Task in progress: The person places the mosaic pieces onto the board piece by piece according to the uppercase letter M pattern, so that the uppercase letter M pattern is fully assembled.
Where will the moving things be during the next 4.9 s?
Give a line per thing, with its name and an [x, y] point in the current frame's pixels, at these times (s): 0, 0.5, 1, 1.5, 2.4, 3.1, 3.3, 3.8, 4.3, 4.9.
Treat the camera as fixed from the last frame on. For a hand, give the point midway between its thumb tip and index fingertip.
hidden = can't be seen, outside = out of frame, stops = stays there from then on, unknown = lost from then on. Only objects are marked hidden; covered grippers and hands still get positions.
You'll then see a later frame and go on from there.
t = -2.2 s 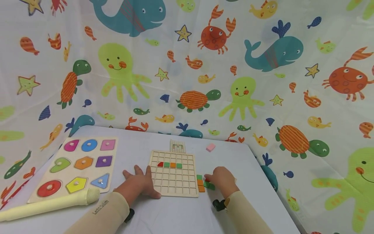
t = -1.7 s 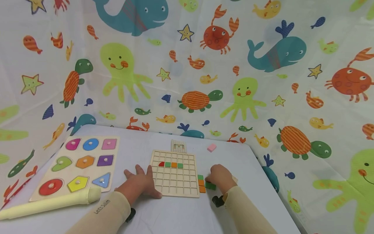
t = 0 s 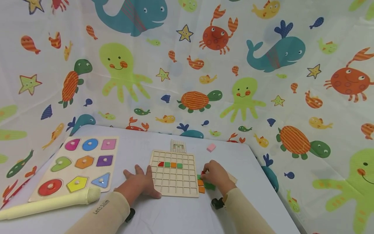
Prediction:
red mosaic piece: [203, 172] [194, 168] [186, 165] stops
right hand: [198, 177] [189, 173] [181, 170] [180, 169] [180, 169] [181, 169] [181, 167] [179, 170] [184, 177] [195, 183]

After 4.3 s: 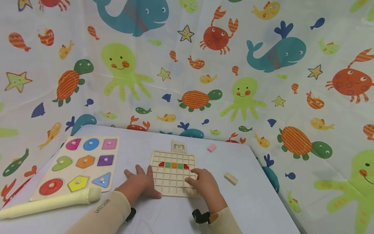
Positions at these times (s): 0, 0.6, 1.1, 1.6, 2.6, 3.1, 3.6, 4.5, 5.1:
green square mosaic tile: hidden hidden [212, 187] [213, 187] [213, 187] [214, 189] [212, 187] [212, 188] [201, 184]
right hand: [184, 177] [196, 183] [204, 190] [207, 190] [209, 191] [210, 193] [209, 192] [208, 194] [203, 188]

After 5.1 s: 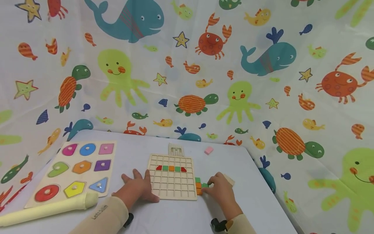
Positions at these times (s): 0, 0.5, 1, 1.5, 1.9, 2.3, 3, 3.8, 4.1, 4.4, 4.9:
green square mosaic tile: [199, 186] [189, 182] [172, 178] [162, 173] [159, 171] stops
right hand: [201, 190] [184, 185] [166, 181] [157, 179] [153, 176] [153, 176] [154, 175] [151, 177] [154, 182] [171, 183] [184, 184]

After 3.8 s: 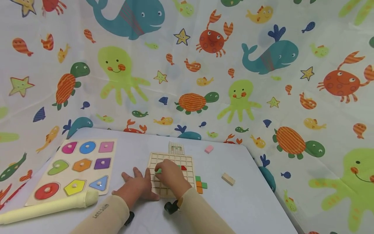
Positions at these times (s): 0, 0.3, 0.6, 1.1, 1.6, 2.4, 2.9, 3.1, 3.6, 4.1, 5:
orange square mosaic tile: [199, 190] [199, 190] [199, 190] [199, 190] [199, 190] [200, 189] [199, 189] [199, 190] [201, 187] [201, 187] [171, 178]
right hand: [151, 176] [155, 181] [172, 182] [184, 183] [196, 184] [197, 193] [197, 193] [196, 193] [196, 190] [197, 190] [165, 183]

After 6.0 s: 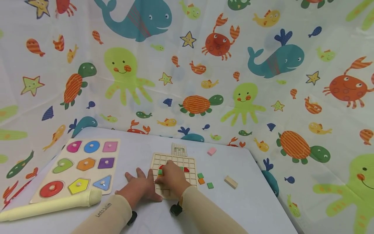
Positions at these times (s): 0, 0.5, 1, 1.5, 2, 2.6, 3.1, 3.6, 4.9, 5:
right hand: [155, 183] [157, 181] [159, 181] [159, 181] [155, 183] [156, 186] [177, 187] [206, 185] [205, 189] [204, 188]

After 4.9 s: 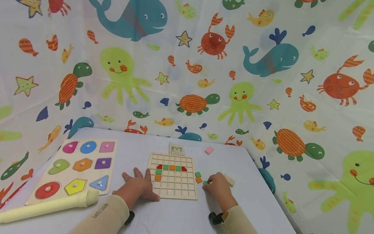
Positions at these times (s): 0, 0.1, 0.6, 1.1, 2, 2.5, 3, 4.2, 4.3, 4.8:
green square mosaic tile: [206, 183] [205, 183] [195, 180] [188, 180] [175, 174] hidden hidden [171, 173] stops
right hand: [202, 188] [201, 187] [191, 185] [184, 185] [171, 180] [168, 177] [166, 176] [171, 175] [170, 178] [173, 193]

